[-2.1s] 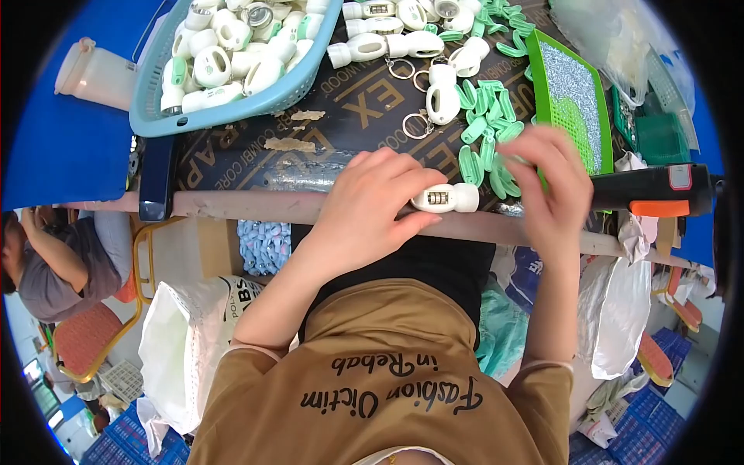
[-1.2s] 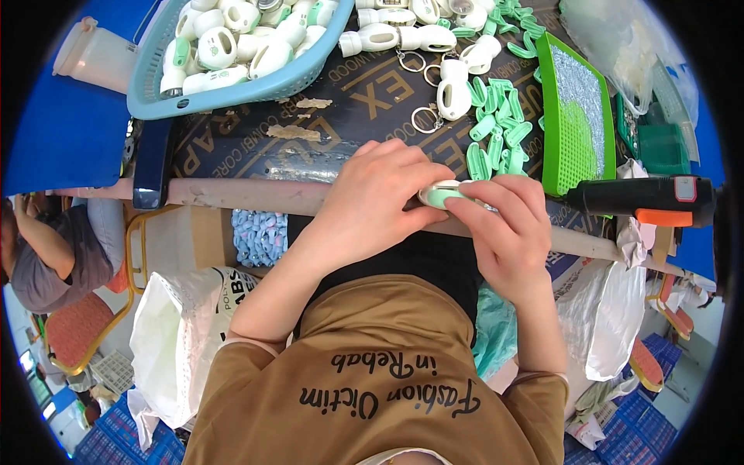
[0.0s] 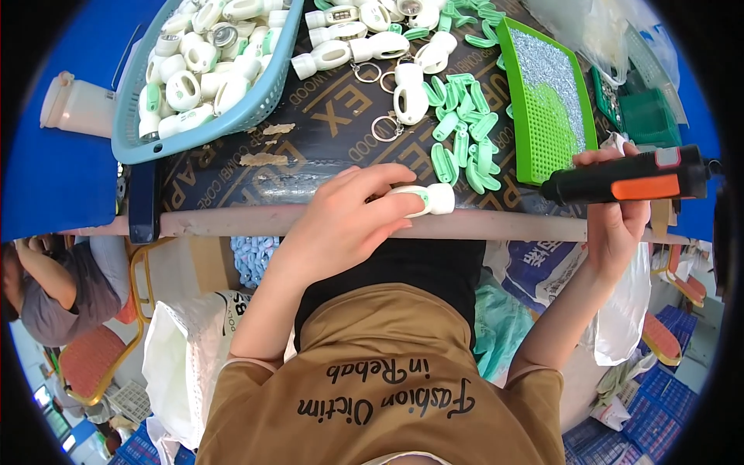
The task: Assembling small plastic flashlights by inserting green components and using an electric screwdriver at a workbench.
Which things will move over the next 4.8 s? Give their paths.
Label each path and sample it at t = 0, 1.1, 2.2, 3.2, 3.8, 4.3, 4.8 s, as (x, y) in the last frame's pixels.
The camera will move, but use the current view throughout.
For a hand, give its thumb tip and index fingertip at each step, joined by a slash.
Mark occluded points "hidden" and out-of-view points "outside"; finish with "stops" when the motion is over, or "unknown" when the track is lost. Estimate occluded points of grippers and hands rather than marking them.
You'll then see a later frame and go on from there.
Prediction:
black and orange electric screwdriver: (628, 179) (658, 182) (637, 207) (563, 202) (502, 207) (497, 208) (629, 234)
right hand: (612, 207)/(619, 137) (674, 180)/(651, 143) (702, 265)/(672, 164) (676, 285)/(599, 100) (649, 357)/(570, 116) (634, 334)/(560, 129) (666, 295)/(653, 178)

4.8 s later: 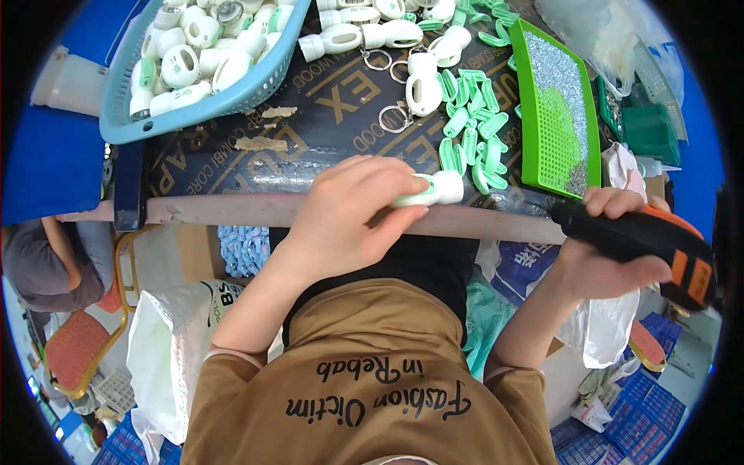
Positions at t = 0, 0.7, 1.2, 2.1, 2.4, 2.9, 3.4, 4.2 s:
white keychain flashlight: (430, 189) (450, 217) (148, 38) (298, 48) (375, 128) (393, 148) (395, 149) outside
black and orange electric screwdriver: (634, 241) (630, 162) stops
left hand: (416, 212)/(421, 193) (411, 189)/(449, 191) (156, 53)/(153, 8) (314, 57)/outside (388, 149)/(393, 89) (401, 169)/(414, 117) (400, 169)/(412, 117) (396, 86)/(433, 81)
right hand: (663, 300)/(654, 188) (513, 242)/(475, 163) (431, 213)/(430, 188) (401, 215)/(402, 202) stops

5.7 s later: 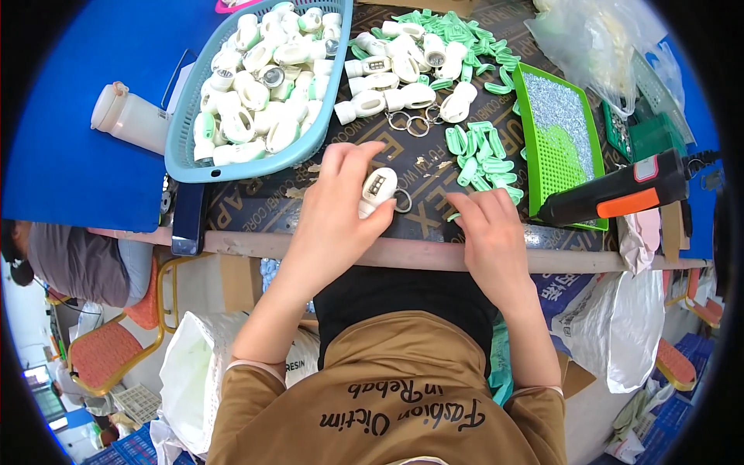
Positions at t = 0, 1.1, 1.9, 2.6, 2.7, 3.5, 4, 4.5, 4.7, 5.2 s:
white keychain flashlight: (377, 193) (428, 223) (426, 204) (437, 225) (433, 228) (423, 234) (435, 237) (444, 235) stops
green oval battery cover: (453, 216) (562, 443) (504, 255) (482, 251) (441, 235) (422, 235) (430, 239) stops
left hand: (384, 199)/(383, 155) (421, 238)/(430, 201) (407, 222)/(417, 191) (425, 244)/(431, 212) (423, 244)/(431, 216) (417, 247)/(427, 220) (435, 252)/(441, 222) (431, 254)/(434, 235) stops
right hand: (466, 224)/(457, 201) outside/(528, 438) (509, 254)/(501, 235) (484, 261)/(489, 247) (456, 245)/(452, 235) (447, 246)/(427, 231) (444, 253)/(433, 235) outside outside unknown

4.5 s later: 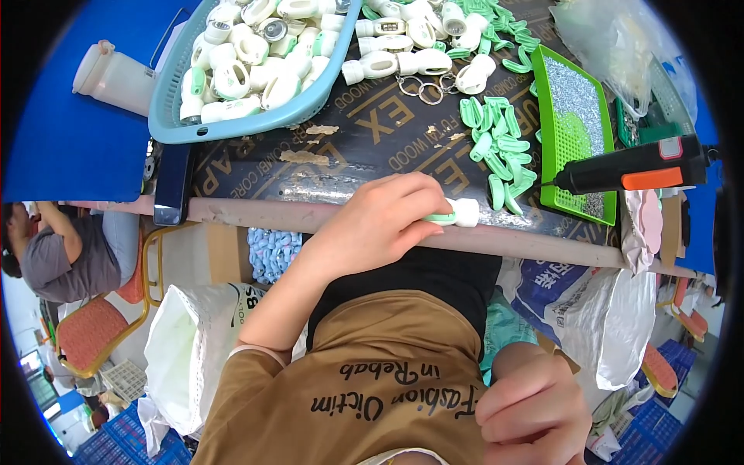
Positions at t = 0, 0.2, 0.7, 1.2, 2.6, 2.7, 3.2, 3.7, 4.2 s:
black and orange electric screwdriver: (632, 166) (632, 166) (632, 166) (638, 187) (681, 232) (676, 226) (669, 214) (667, 214) (639, 244)

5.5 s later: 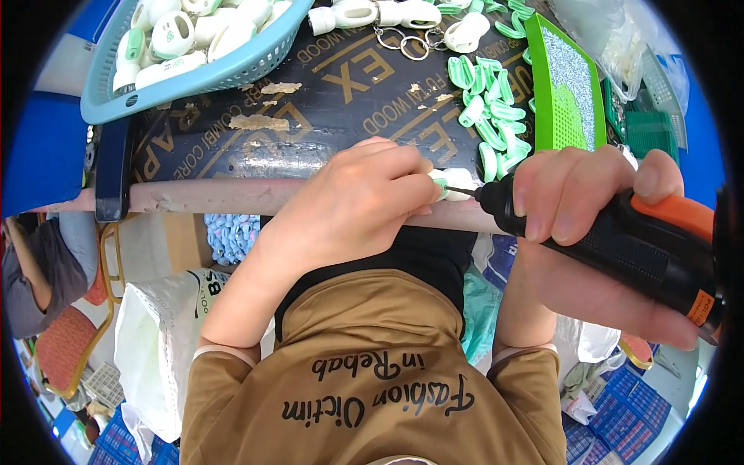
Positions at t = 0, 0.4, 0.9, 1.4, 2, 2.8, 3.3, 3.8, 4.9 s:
white keychain flashlight: (448, 185) (449, 184) (446, 183) (453, 161) (458, 196) (463, 175) (448, 191) (431, 183) (387, 118)
black and orange electric screwdriver: (604, 232) (583, 235) (631, 241) (642, 154) stops
left hand: (419, 208)/(434, 193) (413, 206)/(427, 191) (422, 206)/(431, 193) (405, 128)/(432, 125) (407, 164)/(455, 173) (465, 189)/(478, 152) (442, 206)/(462, 170) (435, 191)/(441, 166) (374, 154)/(380, 84)
right hand: (648, 414)/(671, 166) (634, 423)/(650, 171) (675, 354)/(677, 178) (626, 304)/(638, 297) (509, 215)/(513, 151) (447, 198)/(452, 183) (437, 202)/(441, 184) (433, 197)/(440, 186) (430, 214)/(435, 203)

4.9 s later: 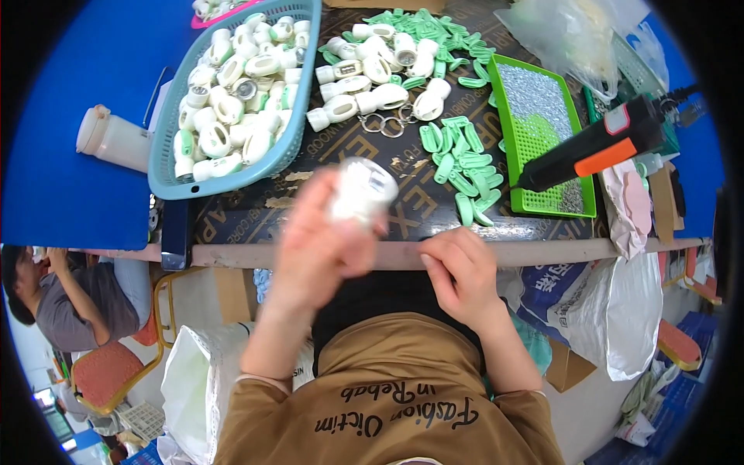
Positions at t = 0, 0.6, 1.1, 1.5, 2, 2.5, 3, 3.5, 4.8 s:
white keychain flashlight: (431, 100) (431, 100) (443, 89) (438, 109) (366, 176) (390, 217) (378, 227) (357, 198) (415, 235)
green oval battery cover: (482, 217) (483, 215) (476, 250) (474, 251) (453, 257) (439, 226) (470, 216) (465, 219) (402, 234)
left hand: (352, 220)/(356, 171) (362, 183)/(365, 173) (414, 109)/(452, 104) (416, 102)/(439, 99) (354, 186)/(364, 157) (366, 254)/(390, 210) (369, 232)/(389, 208) (368, 219)/(360, 184) (409, 251)/(412, 224)
right hand: (425, 259)/(425, 249) (482, 228)/(488, 214) (482, 260)/(478, 246) (476, 263)/(477, 246) (458, 268)/(453, 248) (448, 240)/(446, 218) (474, 230)/(483, 205) (467, 232)/(473, 213) (426, 254)/(413, 235)

